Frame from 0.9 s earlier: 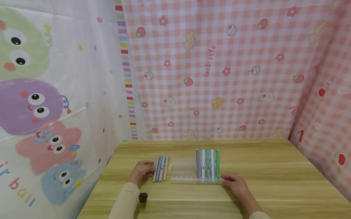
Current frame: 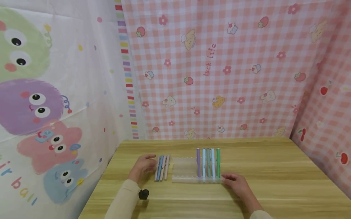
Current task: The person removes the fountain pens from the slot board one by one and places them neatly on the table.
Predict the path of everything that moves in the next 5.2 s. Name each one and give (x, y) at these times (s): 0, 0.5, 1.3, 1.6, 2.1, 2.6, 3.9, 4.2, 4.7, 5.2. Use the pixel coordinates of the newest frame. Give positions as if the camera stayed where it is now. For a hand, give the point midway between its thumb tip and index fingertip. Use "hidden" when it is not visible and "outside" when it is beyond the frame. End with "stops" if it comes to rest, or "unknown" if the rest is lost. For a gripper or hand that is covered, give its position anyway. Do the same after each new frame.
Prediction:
left hand: (156, 157) (162, 152) (174, 152) (179, 154) (187, 161) (191, 163) (198, 164) (198, 164) (198, 164) (197, 159)

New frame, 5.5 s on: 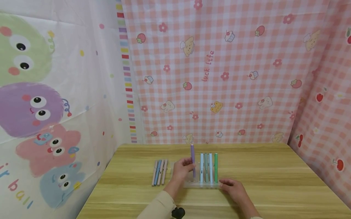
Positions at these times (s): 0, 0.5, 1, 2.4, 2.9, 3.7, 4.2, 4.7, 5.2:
purple fountain pen: (193, 161) (184, 153) (169, 149) (148, 163) (147, 170) (149, 171) (150, 172) stops
left hand: (193, 160) (184, 153) (170, 148) (149, 162) (149, 168) (150, 170) (151, 170) (150, 170) (148, 164)

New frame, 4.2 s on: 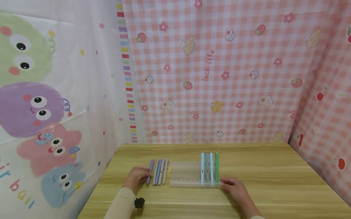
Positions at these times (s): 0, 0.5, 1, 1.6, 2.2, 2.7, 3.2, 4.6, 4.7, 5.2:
left hand: (151, 170) (151, 169) (149, 163) (151, 160) (150, 157) (157, 151) (168, 151) (197, 167) (197, 167) (200, 168)

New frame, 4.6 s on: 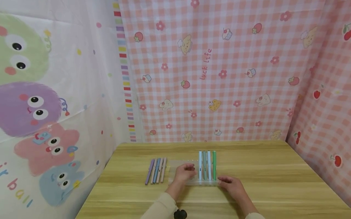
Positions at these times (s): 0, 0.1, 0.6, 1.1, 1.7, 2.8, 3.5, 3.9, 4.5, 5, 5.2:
light blue fountain pen: (200, 165) (200, 165) (200, 165) (201, 166) (200, 166) (183, 152) (156, 152) (150, 156) (142, 162) (142, 167) (142, 168)
left hand: (195, 166) (195, 165) (198, 166) (199, 166) (199, 165) (183, 150) (157, 151) (151, 154) (143, 161) (143, 165) (143, 166)

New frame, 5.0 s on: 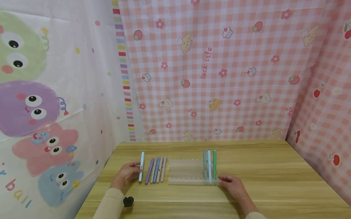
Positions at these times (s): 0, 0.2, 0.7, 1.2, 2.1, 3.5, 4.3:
light blue fountain pen: (141, 167) (141, 168) (142, 169) (144, 170) (146, 172) stops
left hand: (143, 164) (143, 166) (144, 167) (145, 166) (144, 164) (164, 154) (183, 162)

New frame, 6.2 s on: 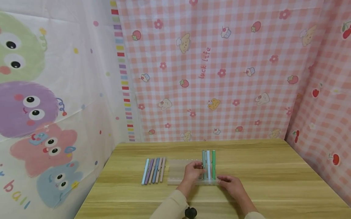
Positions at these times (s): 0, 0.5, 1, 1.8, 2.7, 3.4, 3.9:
gray-green fountain pen: (204, 165) (204, 165) (202, 163) (189, 152) (151, 150) (140, 158) (137, 166)
left hand: (203, 165) (203, 165) (202, 163) (188, 149) (152, 149) (141, 156) (139, 163)

